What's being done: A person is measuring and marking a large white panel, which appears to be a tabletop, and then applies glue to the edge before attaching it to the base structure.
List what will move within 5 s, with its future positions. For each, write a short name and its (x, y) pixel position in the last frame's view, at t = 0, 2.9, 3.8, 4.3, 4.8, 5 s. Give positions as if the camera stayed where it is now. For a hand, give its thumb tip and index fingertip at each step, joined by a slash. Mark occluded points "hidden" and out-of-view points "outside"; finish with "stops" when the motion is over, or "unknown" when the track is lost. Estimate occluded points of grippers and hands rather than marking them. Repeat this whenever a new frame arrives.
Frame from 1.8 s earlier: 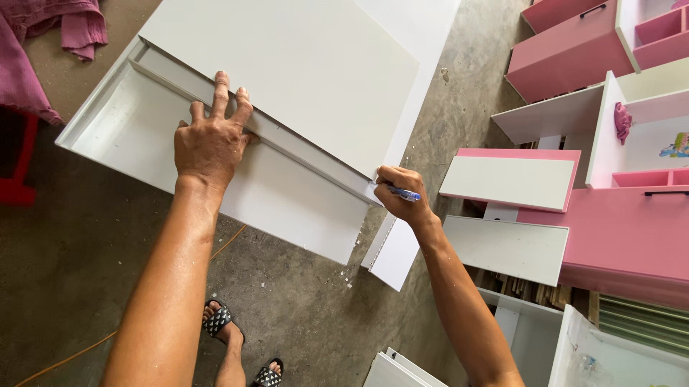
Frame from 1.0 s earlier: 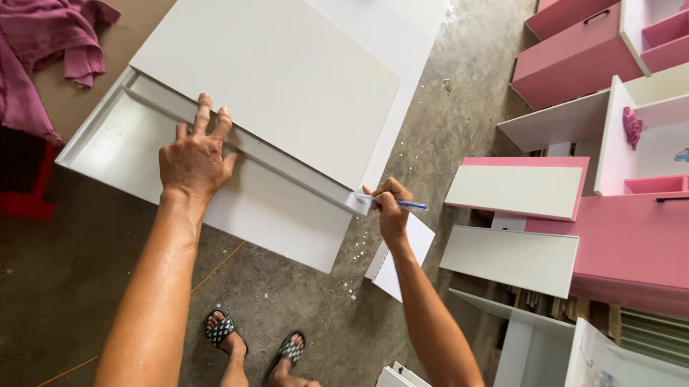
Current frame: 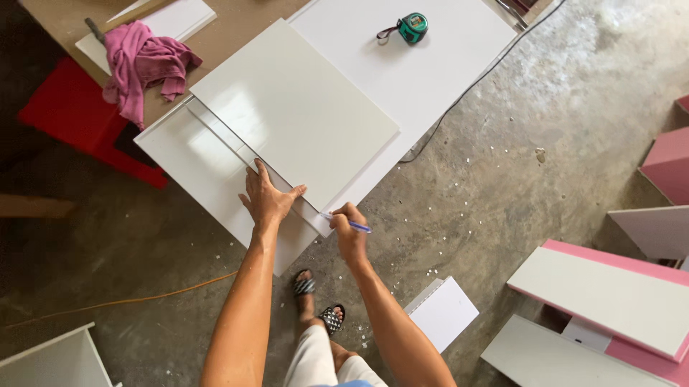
blue and white pen: (353, 225) (438, 18) stops
off-white square panel: (293, 114) (322, 78) stops
right hand: (337, 222)/(334, 222) outside outside outside stops

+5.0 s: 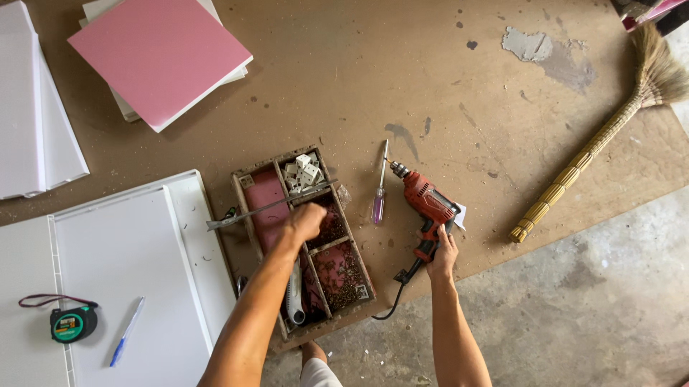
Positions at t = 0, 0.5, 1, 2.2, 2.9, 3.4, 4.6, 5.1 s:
red electric drill: (430, 206) (427, 205) (422, 248) (418, 341) (307, 319) (202, 327) (150, 314) (126, 325)
black and silver utility knife: (294, 292) (294, 292) (294, 292) (294, 292) (294, 292) (294, 292) (285, 268) (281, 246)
left hand: (312, 230)/(321, 229) (315, 222)/(320, 214) (311, 232)/(310, 234) (337, 271)/(342, 272) (210, 251)/(215, 252) (116, 270)/(122, 261) (153, 303)/(130, 291) outside
right hand: (443, 225)/(440, 231) (442, 224)/(441, 229) (435, 269)/(428, 267) outside/(413, 346) (327, 376)/(326, 312) (218, 379)/(216, 327) (290, 291)/(305, 256) (281, 258)/(298, 249)

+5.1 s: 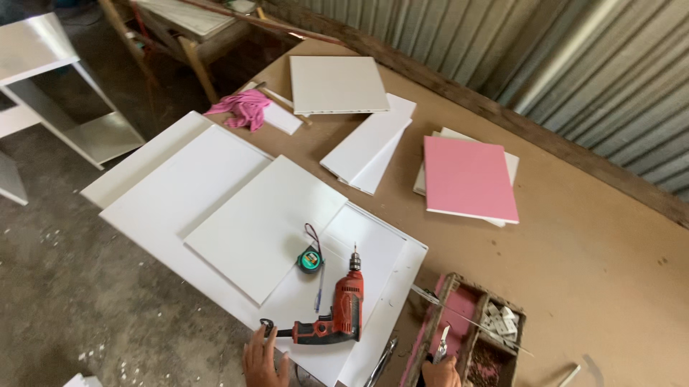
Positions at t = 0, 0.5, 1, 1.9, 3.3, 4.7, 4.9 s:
black and silver utility knife: (440, 349) (402, 321) (355, 285) (173, 216) (177, 230) (192, 233) (212, 235)
small black plastic piece: hidden hidden hidden (147, 166) (172, 202) (181, 201) (188, 208)
left hand: (291, 346)/(277, 324) (269, 335)/(274, 326) (308, 277)/(321, 287) (146, 172)/(152, 167) (175, 209)/(176, 205) (183, 210)/(187, 207) (193, 220)/(195, 211)

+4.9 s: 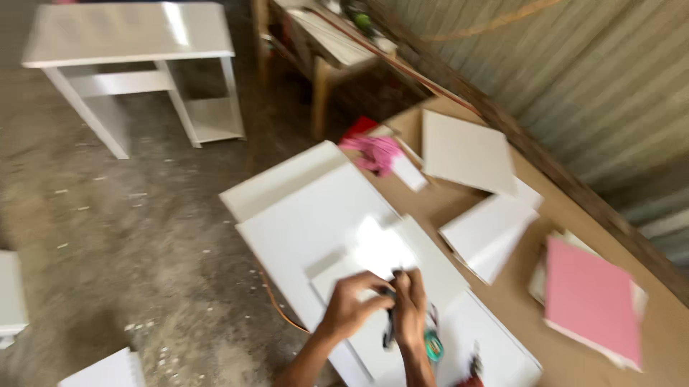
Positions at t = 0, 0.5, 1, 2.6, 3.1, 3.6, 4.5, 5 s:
black and silver utility knife: (391, 319) (378, 319) (376, 318) hidden hidden hidden hidden hidden
small black plastic piece: (385, 290) (366, 251) (380, 265) hidden hidden hidden hidden hidden
left hand: (390, 306)/(393, 296) (365, 263)/(358, 254) (379, 277)/(378, 264) unknown
right hand: (398, 280)/(396, 287) (381, 283)/(379, 259) (386, 276)/(373, 267) (332, 239)/(352, 227) (267, 172)/(285, 163) (274, 120)/(293, 118) (326, 14)/(346, 13) (329, 29)/(342, 22)

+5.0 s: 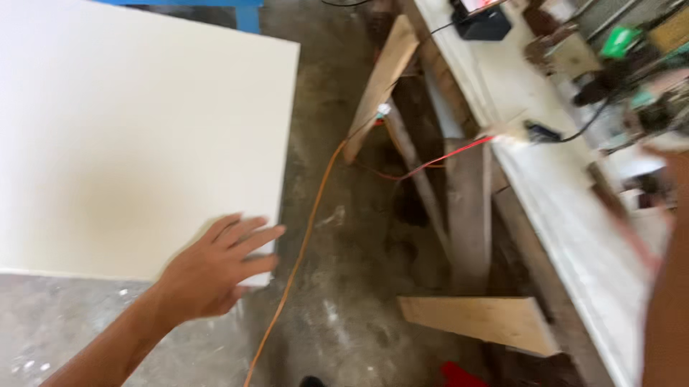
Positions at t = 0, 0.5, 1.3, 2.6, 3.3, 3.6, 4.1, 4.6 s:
translucent white glue bottle: (630, 153) (601, 126) (382, 285) (337, 255) (336, 247) (340, 243) (338, 243) (338, 251)
left hand: (240, 297)/(270, 272) (283, 270)/(277, 226) (272, 261)/(243, 248) (274, 263)/(242, 247) (273, 262)/(249, 246) (272, 262)/(250, 249) (274, 263)/(249, 251) (277, 265)/(251, 251)
right hand: (577, 178)/(621, 170) (549, 144)/(591, 116) (368, 312)/(393, 259) (335, 284)/(336, 256) (333, 274)/(336, 249) (336, 269)/(339, 246) (333, 268)/(335, 243) (321, 276)/(331, 248)

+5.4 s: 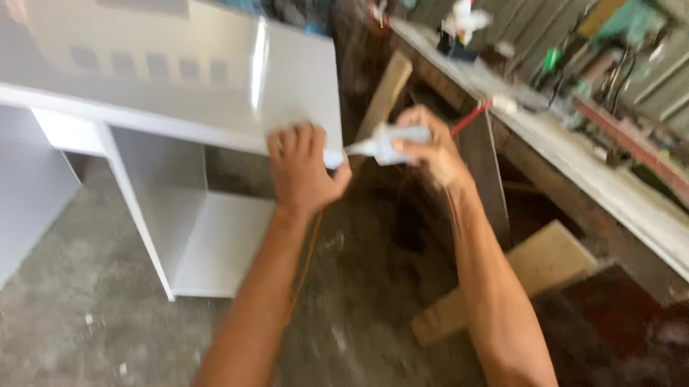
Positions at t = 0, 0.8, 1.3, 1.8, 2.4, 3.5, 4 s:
translucent white glue bottle: (398, 144) (392, 154) (400, 142) (396, 165) (367, 162) (370, 150) (369, 143)
left hand: (345, 160)/(320, 139) (311, 168)/(318, 140) (293, 138)/(315, 140) (298, 128)/(313, 132) (288, 97)/(293, 86) (283, 119)/(295, 103) (294, 112)/(297, 101)
right hand: (395, 150)/(403, 131) (388, 152)/(391, 140) (387, 147)/(398, 125) (385, 184)/(392, 148) (377, 169)/(366, 148) (362, 155)/(378, 140) (359, 151)/(377, 130)

